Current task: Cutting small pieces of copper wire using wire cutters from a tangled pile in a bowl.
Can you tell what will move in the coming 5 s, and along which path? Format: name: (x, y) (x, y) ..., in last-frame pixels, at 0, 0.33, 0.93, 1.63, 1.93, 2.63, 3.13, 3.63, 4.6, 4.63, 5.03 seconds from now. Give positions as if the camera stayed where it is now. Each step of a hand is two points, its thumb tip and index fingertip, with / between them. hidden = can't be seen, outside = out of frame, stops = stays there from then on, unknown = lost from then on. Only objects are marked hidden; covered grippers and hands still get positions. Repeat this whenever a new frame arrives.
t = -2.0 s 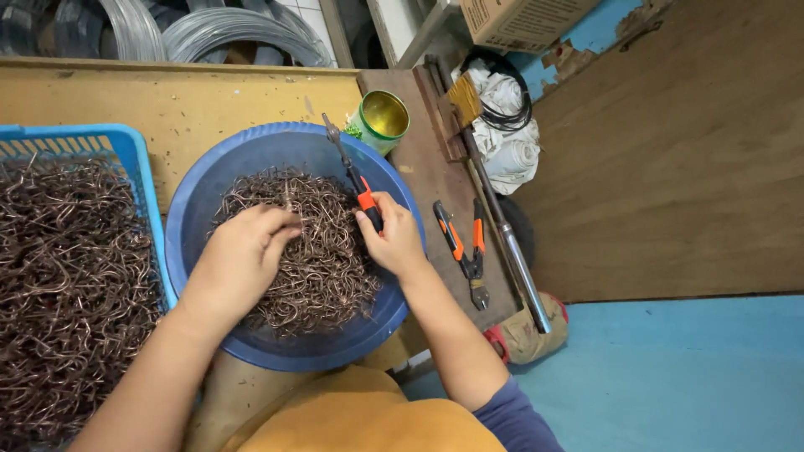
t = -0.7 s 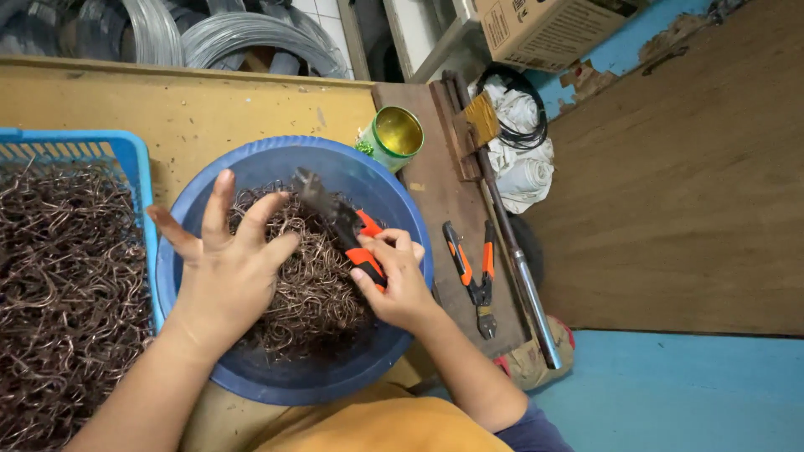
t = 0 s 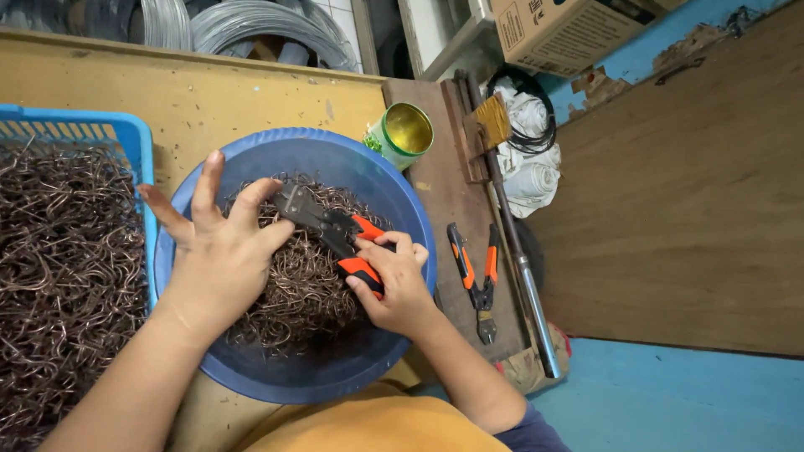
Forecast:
small bent copper wire piece: (284, 207) (285, 209) (283, 210) (284, 215) (284, 216) (280, 215) (276, 212) (279, 214) (278, 208) (278, 208) (275, 223)
left hand: (257, 239)/(282, 244) (264, 237)/(280, 242) (259, 243)/(279, 242) (260, 246)/(282, 246) (261, 248)/(280, 245) (255, 250)/(276, 246) (256, 245)/(274, 240) (260, 242)/(272, 245) (259, 245)/(274, 243) (259, 246)/(274, 243) (276, 248)/(274, 248)
right hand: (349, 279)/(353, 263) (346, 279)/(352, 261) (347, 281)/(351, 266) (341, 283)/(357, 264) (351, 285)/(375, 216) (351, 296)/(360, 259) (368, 285)/(366, 235) (366, 266)/(368, 218) (346, 264)/(362, 220) (345, 264)/(363, 220) (352, 266)/(368, 220)

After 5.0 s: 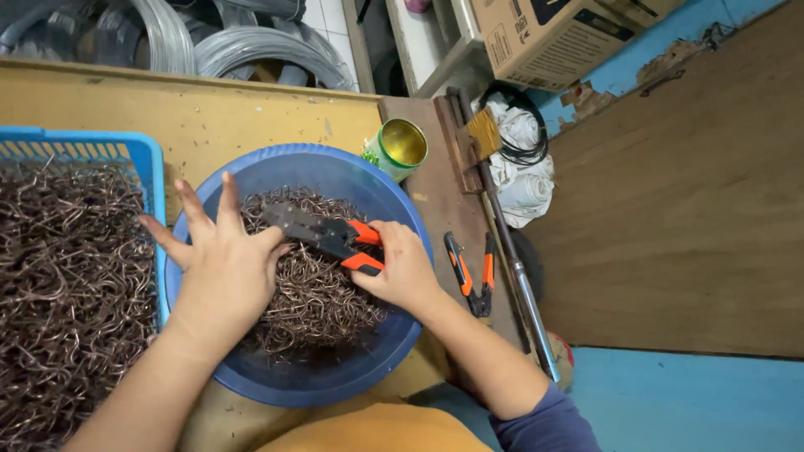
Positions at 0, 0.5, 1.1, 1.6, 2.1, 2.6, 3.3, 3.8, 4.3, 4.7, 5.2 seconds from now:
orange and black wire cutters: (334, 236) (336, 236) (335, 241) (343, 235) (394, 213) (357, 226) (339, 247) stops
left hand: (281, 254)/(278, 254) (266, 259)/(278, 258) (264, 259)/(282, 255) (274, 251)/(280, 257) (274, 228)/(273, 199) (57, 263)/(9, 239) (3, 320)/outside (3, 306)/outside outside outside outside
right hand: (353, 271)/(369, 227) (351, 273)/(372, 227) (353, 273)/(376, 262) (356, 266)/(372, 260) (390, 233)/(390, 252) (364, 248)/(360, 222) (346, 269)/(344, 237) stops

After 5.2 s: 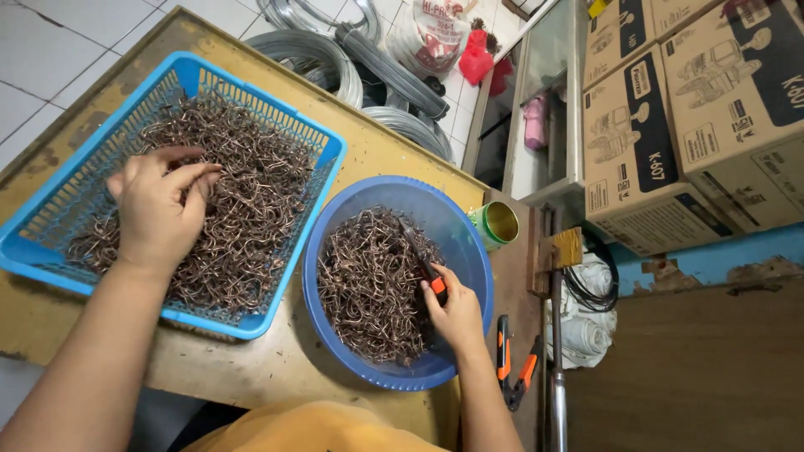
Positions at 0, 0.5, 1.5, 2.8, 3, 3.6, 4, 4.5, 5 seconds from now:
orange and black wire cutters: (427, 267) (425, 268) (445, 260) (450, 261) (451, 259) (452, 266) (439, 265) (436, 267) (431, 270)
small bent copper wire piece: (214, 173) (215, 186) (410, 219) (419, 228) (417, 221) (414, 215) (417, 212) (417, 216) (419, 219)
left hand: (211, 177)/(215, 170) (216, 191)/(214, 181) (403, 223)/(404, 201) (417, 233)/(427, 222) (418, 226)/(424, 226) (413, 228)/(409, 207) (417, 231)/(411, 203) (415, 236)/(414, 212) (418, 236)/(418, 215)
right hand: (424, 285)/(430, 266) (422, 285)/(429, 267) (441, 276)/(448, 286) (439, 287)/(450, 285) (441, 288)/(450, 286) (442, 323)/(447, 293) (432, 324)/(438, 296) stops

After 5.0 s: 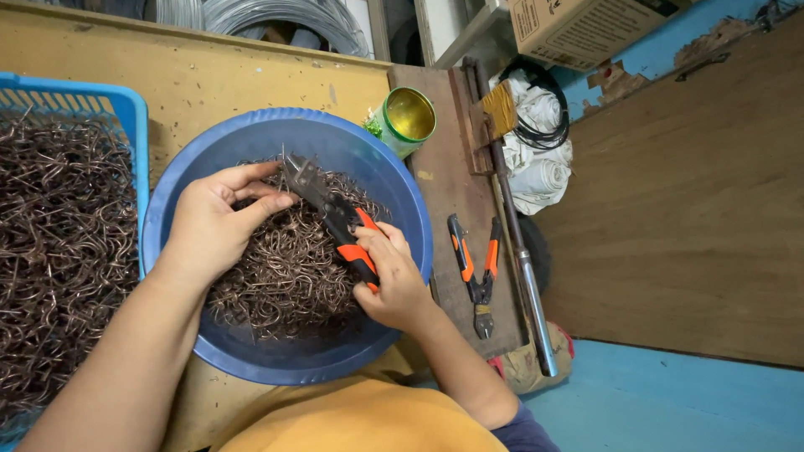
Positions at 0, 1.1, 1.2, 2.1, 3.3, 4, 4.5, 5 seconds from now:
left hand: (294, 197)/(283, 166) (290, 194)/(284, 194) (287, 195)/(281, 192) (286, 194)/(279, 192) (294, 198)/(283, 202) (294, 196)/(286, 198) (286, 192)/(278, 194) (283, 190)/(275, 191)
right hand: (368, 284)/(355, 253) (344, 287)/(379, 214) (357, 285)/(373, 220) (344, 271)/(369, 227) (356, 277)/(359, 239) (354, 246)/(358, 212) (324, 271)/(364, 212) (349, 231)/(388, 236)

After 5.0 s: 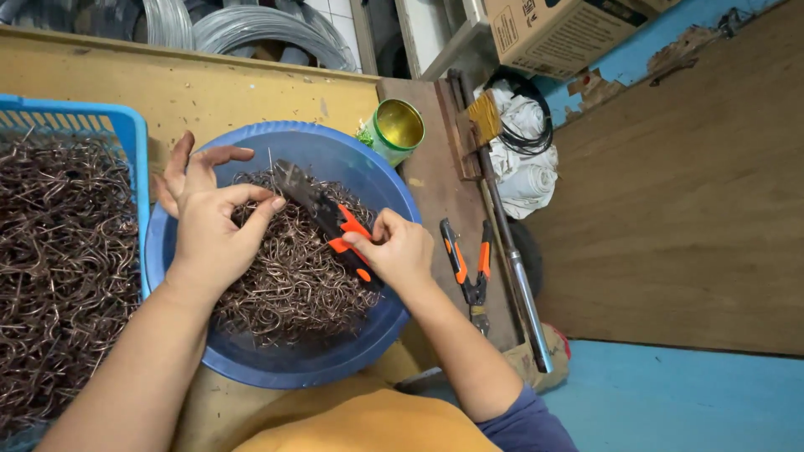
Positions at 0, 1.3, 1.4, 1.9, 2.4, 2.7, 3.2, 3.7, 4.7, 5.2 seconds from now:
orange and black wire cutters: (330, 218) (331, 214) (334, 213) (339, 211) (335, 211) (334, 217) (362, 200) (372, 198) (315, 223) (317, 224)
left hand: (278, 198)/(270, 199) (277, 196)/(269, 196) (282, 201)/(277, 200) (286, 203)/(275, 203) (282, 200)/(276, 202) (276, 196)/(270, 197) (279, 199)/(269, 199) (312, 227)/(289, 224) (50, 316)/(29, 301) (6, 303)/outside
right hand: (343, 236)/(381, 240) (354, 270)/(360, 218) (359, 264)/(360, 217) (360, 252)/(364, 215) (358, 252)/(363, 228) (358, 260)/(367, 245) (358, 246)/(367, 251) (366, 236)/(370, 196) (336, 267)/(309, 246) (336, 270)/(310, 247)

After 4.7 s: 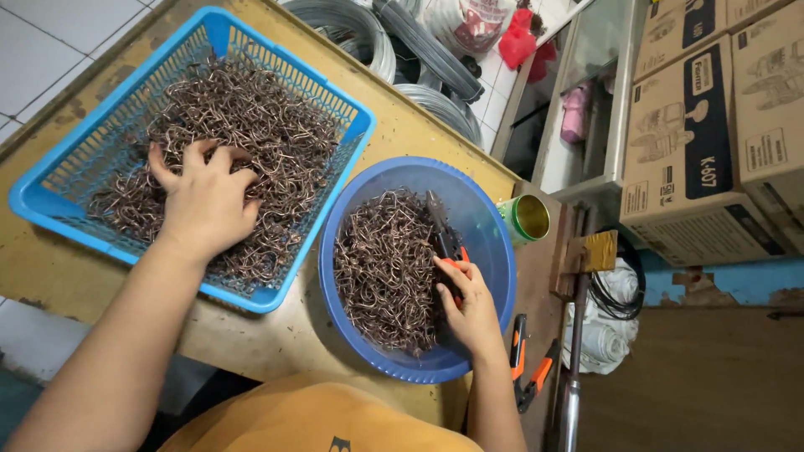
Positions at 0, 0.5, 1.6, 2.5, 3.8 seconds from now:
orange and black wire cutters: (447, 245) (449, 246) (449, 249) (458, 260) (472, 260)
small bent copper wire piece: hidden hidden (259, 164) (407, 198) (441, 220)
left hand: (253, 203)/(250, 187) (245, 179)/(243, 147) (244, 173)/(260, 152) (405, 212)/(402, 210) (431, 209)/(438, 211)
right hand: (441, 286)/(433, 258) (441, 288)/(433, 259) (450, 288)/(458, 263) (460, 294)/(464, 279) (454, 293)/(468, 288)

